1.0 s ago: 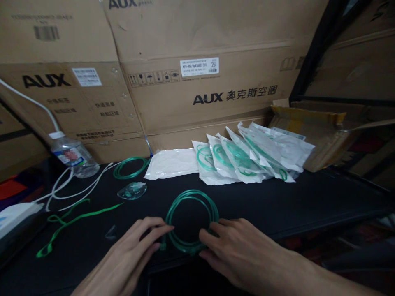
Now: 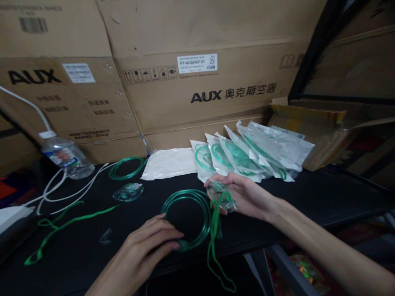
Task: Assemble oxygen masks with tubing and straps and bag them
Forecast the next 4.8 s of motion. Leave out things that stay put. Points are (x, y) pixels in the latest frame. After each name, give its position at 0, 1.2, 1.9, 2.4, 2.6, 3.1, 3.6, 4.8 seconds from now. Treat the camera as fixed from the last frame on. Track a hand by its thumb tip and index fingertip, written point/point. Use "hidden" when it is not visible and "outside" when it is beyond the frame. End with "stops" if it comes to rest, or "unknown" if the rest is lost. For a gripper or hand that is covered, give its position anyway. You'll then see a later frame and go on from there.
clear oxygen mask with green strap: (221, 198) (206, 229) (209, 241) (209, 235) (206, 235) (204, 243) (205, 248) (214, 239)
left hand: (176, 245)/(185, 237) (177, 229)/(184, 223) (180, 235)/(188, 228) (177, 235)/(185, 229) (178, 234)/(187, 230) (178, 241)/(189, 234) (180, 247)/(191, 245) (184, 242)/(195, 231)
right hand: (219, 181)/(208, 186) (192, 240)/(191, 229) (187, 241)/(198, 247) (195, 246)/(193, 242) (202, 245)/(190, 229) (192, 245)/(195, 254) (212, 246)/(195, 245) (199, 270)/(200, 241)

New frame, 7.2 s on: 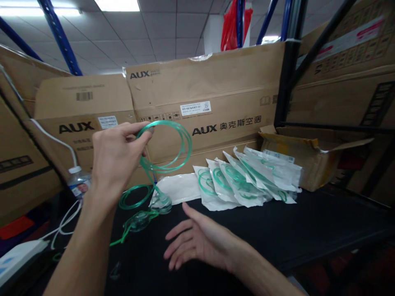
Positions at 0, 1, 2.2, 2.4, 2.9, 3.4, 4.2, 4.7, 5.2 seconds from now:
coiled green oxygen tubing: (165, 147) (166, 222) (179, 215) (177, 219) (192, 219) (201, 229) (202, 231) (234, 268) outside
clear oxygen mask with green strap: (160, 201) (181, 222) (193, 215) (194, 218) (207, 218) (216, 225) (219, 224) (252, 253) outside
white and clear packaging bag: (178, 187) (178, 187) (178, 187) (178, 187) (178, 187) (177, 188) (173, 195) (167, 204) (181, 223)
left hand: (153, 131)/(153, 126) (164, 193)/(164, 190) (185, 218)/(186, 215) (186, 215)/(187, 220) (156, 193)/(155, 200) (161, 189)/(157, 189) unknown
right hand: (186, 199)/(166, 234) (173, 213)/(170, 208) (189, 197)/(186, 199) (186, 199)/(179, 199) (196, 194)/(196, 202) (204, 200)/(201, 208) (205, 201)/(202, 209) (232, 221)/(219, 223) (306, 278)/(281, 272)

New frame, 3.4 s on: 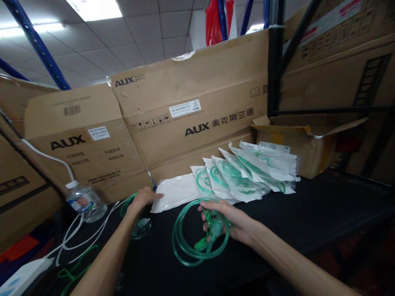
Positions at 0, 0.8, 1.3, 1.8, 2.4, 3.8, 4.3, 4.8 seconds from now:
coiled green oxygen tubing: (199, 232) (200, 233) (232, 270) outside outside outside (226, 295) (215, 275)
clear oxygen mask with green strap: (214, 226) (217, 225) (249, 253) outside outside outside (231, 295) (224, 276)
white and clear packaging bag: (176, 192) (170, 201) (160, 218) (177, 238) (192, 256) (180, 242) (190, 247) (186, 239)
right hand: (200, 202)/(198, 210) (201, 202)/(199, 211) (227, 222)/(215, 224) (304, 273)/(281, 268) outside (233, 260)/(230, 257) (224, 280)/(217, 253) (217, 277)/(212, 251)

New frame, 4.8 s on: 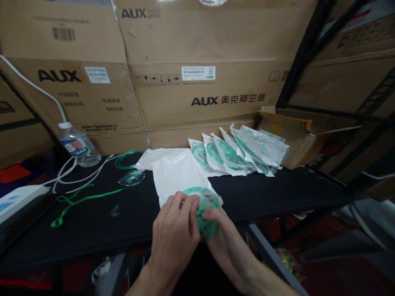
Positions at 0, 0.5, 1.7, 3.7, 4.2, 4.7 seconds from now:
coiled green oxygen tubing: (199, 212) (198, 204) (180, 195) (175, 198) (179, 200) (188, 200)
clear oxygen mask with green strap: (207, 212) (206, 203) (191, 197) (185, 206) (190, 208) (200, 195)
white and clear packaging bag: (183, 183) (184, 181) (179, 183) (182, 198) (194, 212) (204, 213)
left hand: (194, 205)/(199, 204) (194, 199)/(198, 199) (200, 221)/(209, 215) (196, 222)/(192, 190) (198, 257)/(195, 198) unknown
right hand: (202, 211)/(200, 197) (202, 202)/(198, 191) (189, 209)/(188, 205) unknown

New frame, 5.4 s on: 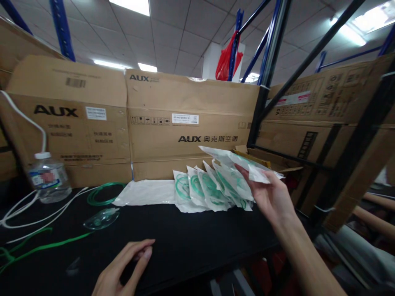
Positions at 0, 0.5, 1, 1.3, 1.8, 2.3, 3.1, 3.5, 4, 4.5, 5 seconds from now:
white and clear packaging bag: (241, 163) (240, 174) stops
clear oxygen mask without strap: (101, 219) (101, 219) (101, 219) (101, 219) (95, 224) (144, 253) (155, 262) (153, 265) (152, 267) stops
small metal nose clip: (73, 266) (73, 266) (73, 266) (73, 266) (73, 266) (97, 263) (136, 258) (137, 262) (139, 262) (139, 261) (136, 264)
left hand: (151, 255)/(154, 244) (155, 258)/(159, 254) (153, 260)/(160, 262) (155, 268)/(162, 270) (134, 264)/(139, 272) (79, 273)/(82, 262) (141, 265)/(147, 250) (137, 261)/(144, 252) (139, 264)/(141, 259) (139, 265)/(140, 257) (134, 263)/(140, 259)
right hand: (257, 169)/(251, 162) (260, 176)/(251, 172) (215, 202)/(213, 206) (145, 234)/(140, 249) (100, 226)/(90, 223) (140, 261)/(137, 248) (147, 269)/(141, 260) (145, 276)/(143, 264) (147, 272)/(153, 256) (147, 274)/(152, 256) (147, 281)/(150, 258)

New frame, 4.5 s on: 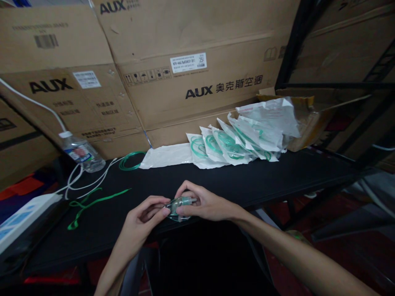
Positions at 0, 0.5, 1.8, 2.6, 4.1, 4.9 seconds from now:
clear oxygen mask without strap: (180, 208) (178, 209) (181, 209) (178, 203) (177, 199) (175, 199)
small metal nose clip: (169, 206) (167, 208) (170, 208) (165, 199) (168, 196) (169, 199)
left hand: (169, 209)/(170, 203) (165, 207)/(170, 204) (170, 211)/(170, 204) (165, 200)/(166, 197) (173, 201)/(167, 190) (165, 200)/(166, 193)
right hand: (176, 214)/(178, 202) (177, 219)/(177, 203) (177, 214)/(178, 204) (174, 216)/(169, 207) (170, 202)/(171, 200) (173, 199)/(171, 196)

